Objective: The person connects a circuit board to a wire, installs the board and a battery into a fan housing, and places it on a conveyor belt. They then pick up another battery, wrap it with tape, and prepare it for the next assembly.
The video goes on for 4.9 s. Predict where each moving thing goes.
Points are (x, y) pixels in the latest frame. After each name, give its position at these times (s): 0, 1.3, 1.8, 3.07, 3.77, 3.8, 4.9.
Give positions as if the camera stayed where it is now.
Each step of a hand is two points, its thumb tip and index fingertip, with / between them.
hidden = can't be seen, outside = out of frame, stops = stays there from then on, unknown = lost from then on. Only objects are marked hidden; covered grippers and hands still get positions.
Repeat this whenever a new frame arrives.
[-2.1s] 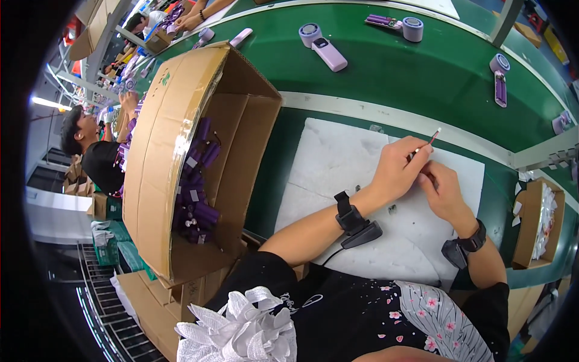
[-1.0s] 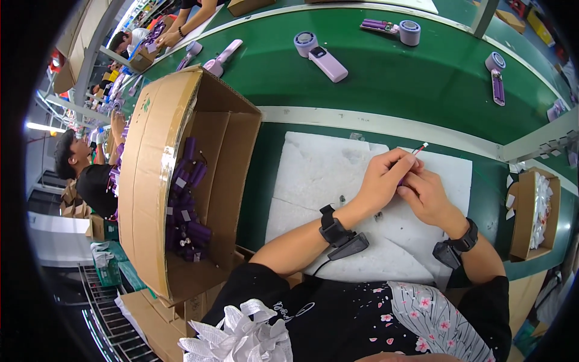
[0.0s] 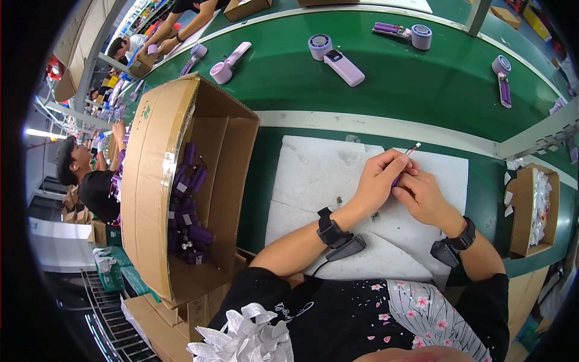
purple battery pack with wire lead: (396, 177) (393, 190) (380, 162) (425, 161) (436, 181) (434, 183) (412, 211)
lilac handheld fan housing: (230, 62) (230, 62) (230, 62) (305, 46) (420, 196) (422, 196) (418, 189)
small white tape backing paper: hidden (400, 186) (459, 107) stops
left hand: (403, 156)/(409, 168) (398, 155)/(402, 161) (371, 135)/(380, 139) (290, 49)/(268, 41) (413, 167)/(392, 146) (412, 171)/(395, 147) (391, 201)/(397, 191)
right hand: (398, 191)/(401, 191) (403, 190)/(402, 193) (408, 165)/(412, 142) (406, 163)/(413, 158) (412, 190)/(420, 175) (411, 190)/(421, 174) (411, 208)/(412, 196)

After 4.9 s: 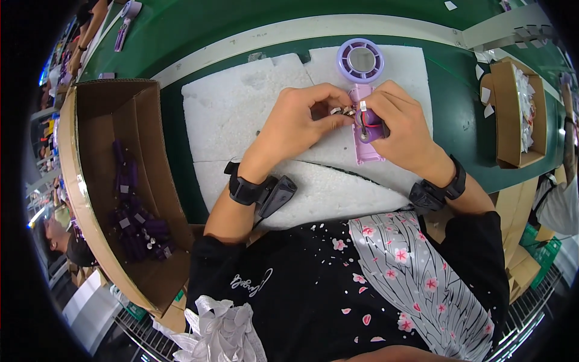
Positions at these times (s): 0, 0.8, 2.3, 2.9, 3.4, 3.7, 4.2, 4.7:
purple battery pack with wire lead: (371, 127) (394, 123) (399, 116) (397, 119) (398, 122) (396, 122) (393, 121) (392, 118)
small green circuit board: (343, 111) (342, 113) (341, 110) (344, 107) (344, 105) (351, 103) (356, 105) (363, 99)
left hand: (342, 121)/(346, 107) (341, 123)/(350, 110) (347, 125)/(349, 108) (344, 126)/(346, 99) (348, 124)/(342, 98) (346, 122)/(350, 93) stops
right hand: (370, 122)/(365, 109) (366, 126)/(376, 107) (370, 114)/(367, 106) (369, 117)/(368, 112) (369, 119)/(370, 114) (371, 118)/(367, 107) (369, 115)/(367, 94) (366, 110)/(366, 88)

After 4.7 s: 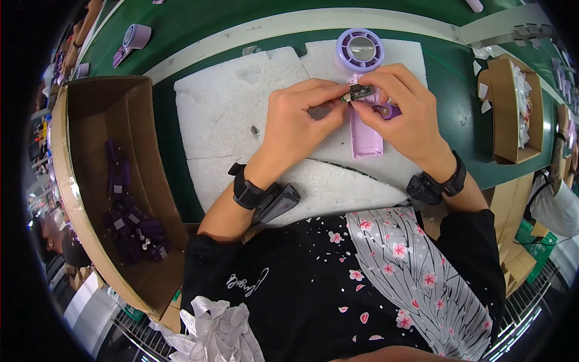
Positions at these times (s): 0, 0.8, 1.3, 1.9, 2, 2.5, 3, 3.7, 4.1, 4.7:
purple battery pack with wire lead: (389, 111) (392, 106) (393, 105) (398, 111) (404, 108) (400, 114) (403, 115) (401, 121) stops
small green circuit board: (359, 92) (360, 94) (362, 92) (367, 98) (371, 96) (368, 103) stops
left hand: (340, 107)/(347, 87) (349, 109)/(352, 85) (352, 111)/(354, 86) (354, 113)/(367, 81) (358, 113)/(368, 82) (352, 113)/(369, 82) (350, 116)/(369, 83) (356, 117)/(373, 88) stops
right hand: (363, 103)/(363, 81) (366, 102)/(366, 82) (373, 99)/(372, 83) (378, 104)/(374, 90) (383, 103)/(378, 88) (377, 109)/(373, 98) stops

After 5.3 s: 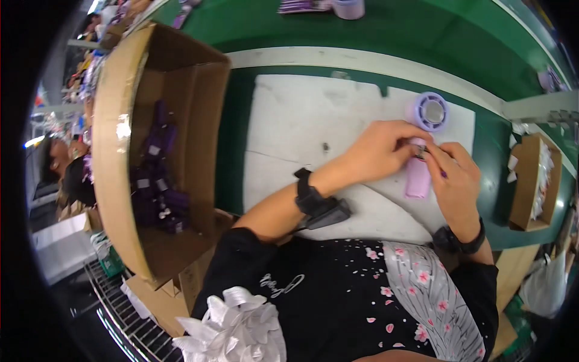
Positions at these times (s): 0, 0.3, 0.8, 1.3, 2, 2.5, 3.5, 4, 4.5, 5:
purple battery pack with wire lead: (443, 172) (444, 167) (446, 158) (443, 173) (445, 164) (424, 177) (400, 165) (403, 162) (403, 157) (404, 164)
lilac handheld fan housing: (422, 145) (420, 145) (421, 143) (418, 125) (415, 124) (400, 128) (399, 128) (403, 126) (404, 122) (407, 131)
small green circuit board: (420, 151) (421, 152) (418, 151) (415, 130) (413, 131) (400, 138) (401, 132) (403, 132) (401, 129) (403, 139)
left hand: (409, 146)/(423, 134) (409, 152)/(425, 140) (408, 150)/(428, 143) (406, 136)/(424, 128) (406, 140)/(421, 126) (402, 148)/(410, 130) (392, 139)/(406, 130) (395, 136)/(410, 128) (398, 154)/(412, 124) (397, 163)/(411, 134)
right hand: (427, 156)/(428, 141) (429, 155)/(438, 148) (427, 154)/(438, 150) (436, 165)/(435, 147) (453, 198)/(435, 140) (433, 208)/(422, 146) (405, 188)/(407, 157) (407, 187)/(414, 166) (404, 173)/(413, 144) (409, 155)/(411, 149)

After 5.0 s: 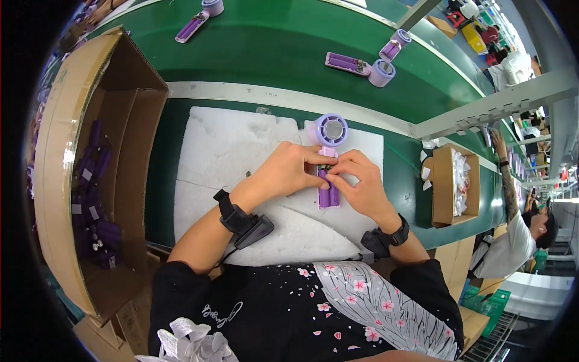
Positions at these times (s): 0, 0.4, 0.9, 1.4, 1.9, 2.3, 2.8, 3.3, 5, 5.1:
purple battery pack with wire lead: (328, 190) (339, 180) (342, 123) (325, 49) stops
lilac handheld fan housing: (328, 159) (339, 150) (336, 100) (316, 35) stops
small green circuit board: (326, 167) (336, 158) (337, 108) (316, 35) stops
purple battery pack with wire lead: hidden hidden hidden hidden (132, 124) (326, 141) (317, 150) (312, 154) stops
left hand: (321, 187)/(332, 159) (330, 176)/(341, 153) (328, 133)/(330, 110) (134, 136)/(128, 125) (132, 122)/(134, 110) (327, 149)/(332, 124) (317, 160)/(325, 137) (312, 165)/(320, 140) stops
right hand: (332, 178)/(333, 172) (338, 198)/(337, 168) (342, 148)/(331, 111) (329, 141)/(324, 129) (320, 158)/(320, 158) (327, 153)/(323, 163) (320, 159)/(315, 169) (317, 165)/(312, 174) (319, 163)/(317, 165) (318, 162)/(317, 165)

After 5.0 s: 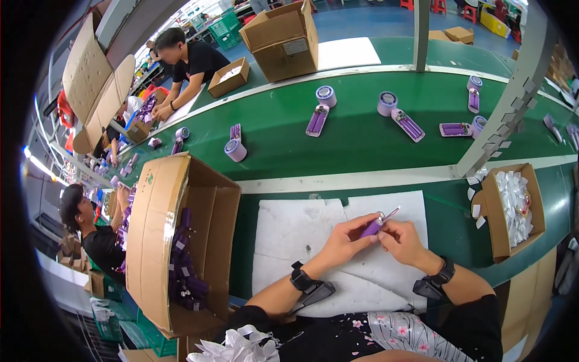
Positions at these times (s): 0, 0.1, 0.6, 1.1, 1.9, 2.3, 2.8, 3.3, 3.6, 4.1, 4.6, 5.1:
purple battery pack with wire lead: (373, 228) (372, 226) (371, 225) (372, 227) (376, 223) (374, 225) (368, 216) (360, 211) (365, 221) (371, 226) (372, 222) (378, 225)
left hand: (375, 240)/(379, 214) (375, 239)/(377, 213) (374, 236)/(376, 210) (374, 238)/(378, 214) (379, 235)/(380, 209) (378, 236)/(379, 212) (369, 225)/(370, 200) (358, 209)/(361, 191) (359, 215)/(369, 200) (368, 224)/(378, 214) (365, 226)/(375, 211) (369, 230)/(379, 215)
right hand: (379, 234)/(380, 236) (379, 233)/(379, 235) (379, 230)/(377, 234) (379, 231)/(378, 232) (383, 228)/(384, 232) (384, 231)/(385, 234) (382, 224)/(382, 226) (530, 181)/(533, 180) (398, 224)/(403, 208) (385, 230)/(385, 221) (393, 223)/(391, 218) (397, 222)/(395, 220)

